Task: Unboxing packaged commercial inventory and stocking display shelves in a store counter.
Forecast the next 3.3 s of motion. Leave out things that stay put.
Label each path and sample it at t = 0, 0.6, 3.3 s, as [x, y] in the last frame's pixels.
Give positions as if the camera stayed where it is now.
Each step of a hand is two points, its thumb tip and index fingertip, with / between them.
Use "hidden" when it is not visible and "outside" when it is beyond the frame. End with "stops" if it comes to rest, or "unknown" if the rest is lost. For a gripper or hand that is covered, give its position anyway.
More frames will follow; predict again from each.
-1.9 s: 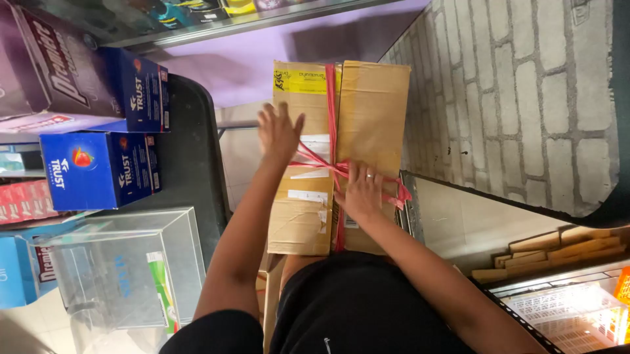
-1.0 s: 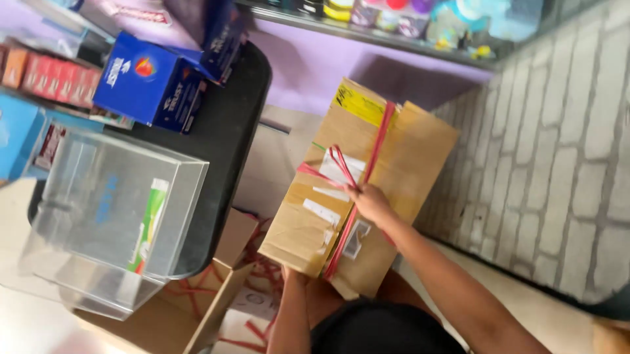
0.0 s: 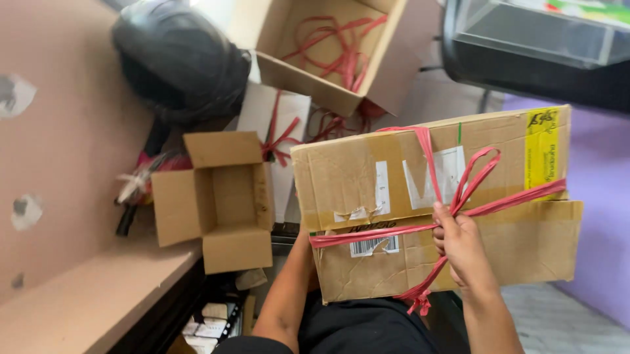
cardboard carton tied with red string: [433, 206] [443, 190] [403, 160]
small open cardboard box: [226, 202] [226, 202] [249, 290]
left hand: [311, 203]/[325, 197] [300, 240]/[288, 231] [329, 277]/[341, 256]
right hand: [439, 207]/[438, 225] [451, 287]/[465, 284] [340, 199]/[347, 201]

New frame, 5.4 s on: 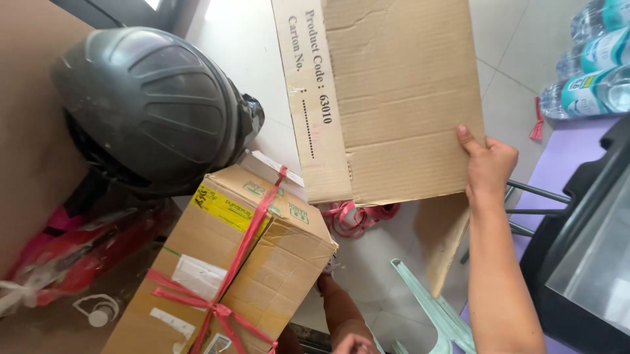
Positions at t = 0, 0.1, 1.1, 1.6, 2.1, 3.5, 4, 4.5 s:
large open cardboard carton: [384, 103] [377, 104] [375, 213] [338, 227] [351, 259] [371, 326] [376, 275] [398, 312]
right hand: [453, 130]/[457, 136] [458, 124]/[460, 135] [621, 162]/[543, 135] unknown

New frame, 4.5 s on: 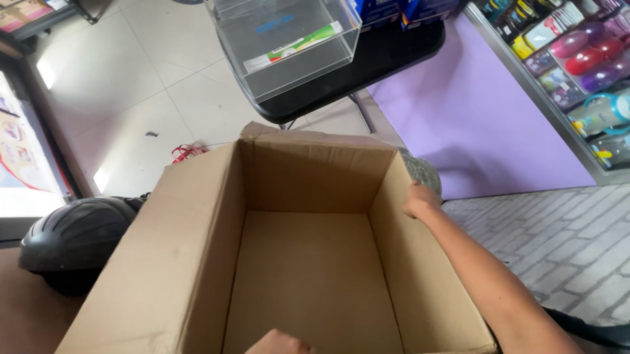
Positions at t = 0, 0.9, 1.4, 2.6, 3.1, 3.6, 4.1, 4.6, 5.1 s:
large open cardboard carton: [300, 256] [390, 252] [438, 216] [441, 196] [488, 185] stops
left hand: outside [321, 327]/[328, 312] [350, 242]/[356, 240] [358, 216]/[357, 209] [358, 186]/[356, 178] [431, 190]/[426, 187] outside unknown
right hand: [414, 209]/[422, 181] [508, 254]/[531, 222] [537, 264]/[595, 255] [465, 278]/[485, 288] [501, 337]/[504, 327] unknown

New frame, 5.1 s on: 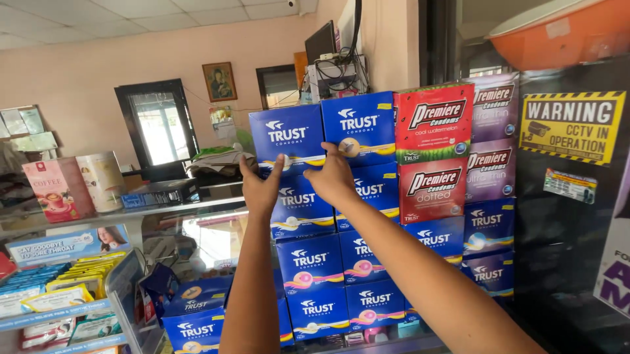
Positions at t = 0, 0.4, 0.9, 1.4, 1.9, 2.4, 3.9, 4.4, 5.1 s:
blue Trust box with cream emblem: [287, 138] [287, 134] [291, 130] [297, 119] [390, 312] outside outside stops
blue Trust box with cream emblem: [300, 205] [300, 205] [300, 205] [300, 205] [300, 205] [300, 205] [300, 205] [300, 205] [302, 185]
left hand: [280, 159]/[238, 159] [276, 159]/[261, 163] [281, 157]/[262, 155] [291, 166]/[257, 155] outside/[313, 314] outside outside [309, 319]/[298, 306] [326, 217]/[269, 195]
right hand: [305, 174]/[325, 145] [304, 182]/[325, 150] [301, 176]/[326, 143] [328, 161]/[343, 142] [463, 308]/[414, 290] outside outside outside [324, 206]/[316, 172]

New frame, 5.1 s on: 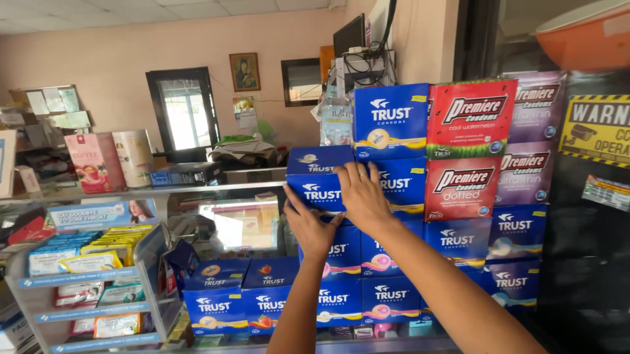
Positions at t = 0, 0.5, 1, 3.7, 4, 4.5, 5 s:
blue Trust box with cream emblem: [321, 179] [329, 198] [387, 291] outside stops
blue Trust box with pink emblem: [337, 251] [337, 251] [337, 251] [337, 251] [337, 251] [302, 279] [304, 276]
left hand: [344, 217]/[282, 187] [334, 227]/[285, 218] [306, 320]/[302, 281] outside outside [308, 299]/[259, 249] [304, 313]/[265, 255]
right hand: [344, 204]/[338, 165] [337, 242]/[359, 200] [389, 343]/[447, 292] outside outside [314, 300]/[314, 258] [316, 305]/[311, 274]

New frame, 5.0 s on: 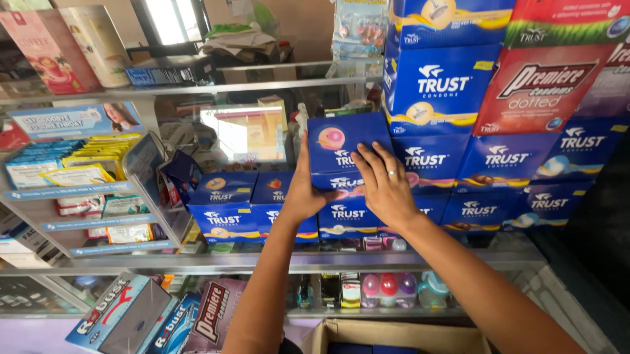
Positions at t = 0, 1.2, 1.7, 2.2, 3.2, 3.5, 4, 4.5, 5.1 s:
blue Trust box with pink emblem: [350, 152] [459, 341] [442, 325] [424, 334] stops
blue Trust box with white emblem: [348, 218] [348, 218] [348, 218] [348, 218] [341, 195] [334, 215] [354, 241] [368, 329] [354, 336]
left hand: [346, 197]/[302, 132] outside outside outside [333, 222]/[332, 185] [326, 240]/[332, 220] [344, 283]/[314, 251] outside outside
right hand: [357, 191]/[356, 155] outside outside outside [351, 218]/[348, 199] [346, 244]/[344, 195] [367, 286]/[349, 246] outside/[364, 306] outside/[351, 323]

